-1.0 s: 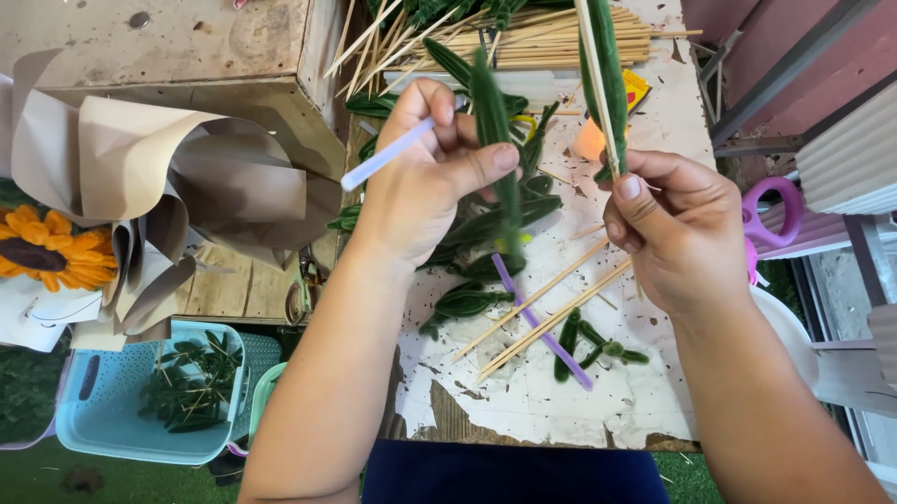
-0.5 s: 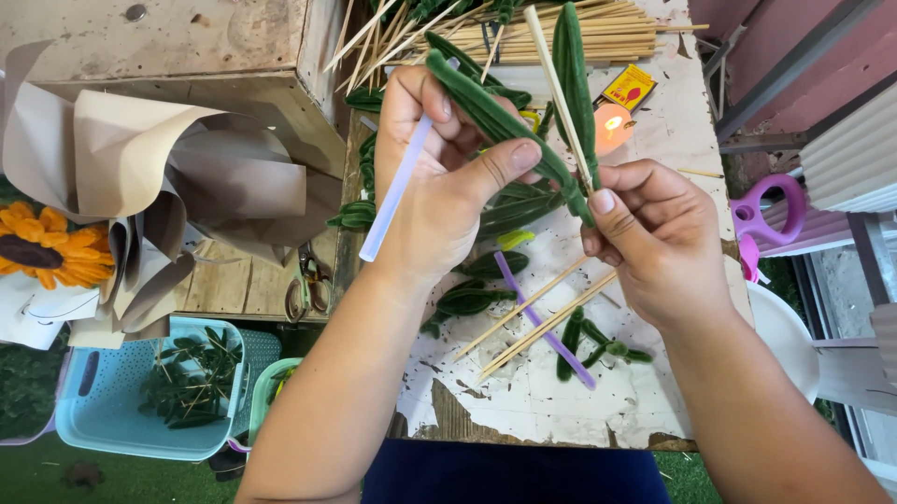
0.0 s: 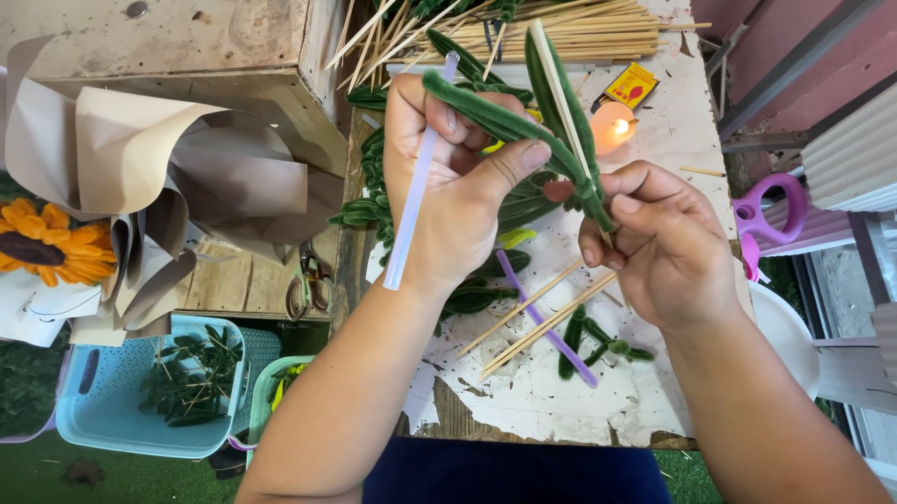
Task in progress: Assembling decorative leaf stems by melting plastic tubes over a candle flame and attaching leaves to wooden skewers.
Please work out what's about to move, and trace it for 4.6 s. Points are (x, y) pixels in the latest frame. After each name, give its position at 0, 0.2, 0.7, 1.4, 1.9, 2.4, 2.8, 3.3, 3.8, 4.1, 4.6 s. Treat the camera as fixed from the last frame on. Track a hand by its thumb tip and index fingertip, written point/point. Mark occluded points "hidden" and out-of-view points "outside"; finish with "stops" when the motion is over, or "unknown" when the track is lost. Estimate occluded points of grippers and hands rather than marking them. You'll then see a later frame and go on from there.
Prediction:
translucent glue stick: (421, 171) (423, 176) (419, 187) (463, 211) (443, 212) (423, 201) (431, 208) (438, 201) (438, 210) (439, 221) (440, 223)
green pipe-cleaner leaf: (507, 125) (504, 122) (514, 136) (503, 200) (533, 133) (497, 154) (490, 142) (498, 135) (501, 138) (518, 137) (517, 132)
wooden skewer with green leaf: (566, 119) (576, 119) (601, 115) (568, 125) (567, 115) (528, 134) (519, 124) (527, 119) (532, 122) (554, 117) (548, 115)
left hand: (542, 153)/(450, 127) (544, 151)/(451, 131) (553, 169)/(457, 138) (550, 199)/(504, 177) (590, 227)/(515, 158) (575, 217)/(524, 154) (571, 199)/(506, 159) (571, 198)/(505, 164) (577, 205)/(519, 160) (586, 218)/(508, 175) (583, 209)/(500, 172)
right hand: (620, 202)/(605, 196) (596, 216)/(602, 202) (594, 202)/(619, 186) (585, 230)/(611, 214) (584, 230)/(605, 222) (584, 228)/(603, 215) (578, 219)/(600, 200) (592, 200)/(602, 216) (611, 193)/(624, 202) (613, 197)/(631, 190) (609, 194)/(606, 189)

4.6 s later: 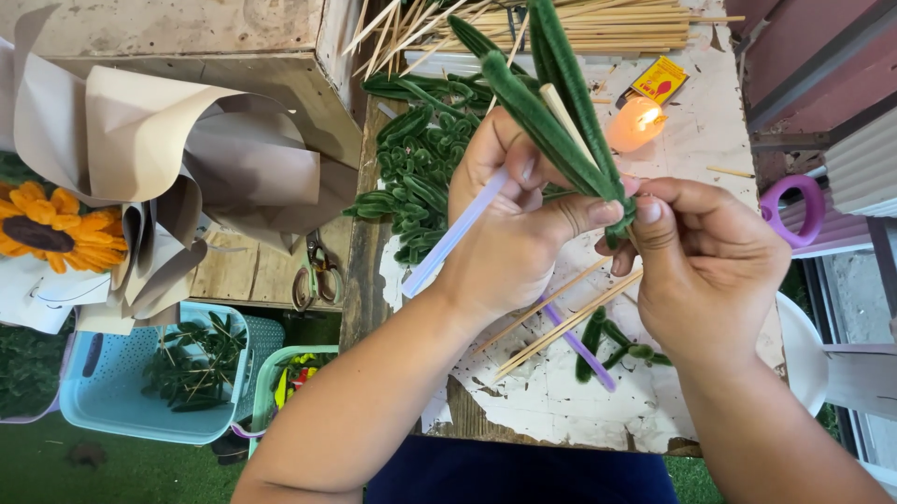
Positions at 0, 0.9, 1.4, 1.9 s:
translucent glue stick: (464, 224) (476, 201) (460, 193) (462, 194)
green pipe-cleaner leaf: (547, 129) (556, 120) (537, 110) (547, 115)
left hand: (617, 214)/(529, 172) (611, 206)/(537, 166) (596, 193)/(523, 158) (602, 211)/(525, 165)
right hand: (640, 198)/(637, 192) (583, 235)/(586, 215) (588, 221)/(582, 201) (608, 227)/(600, 271)

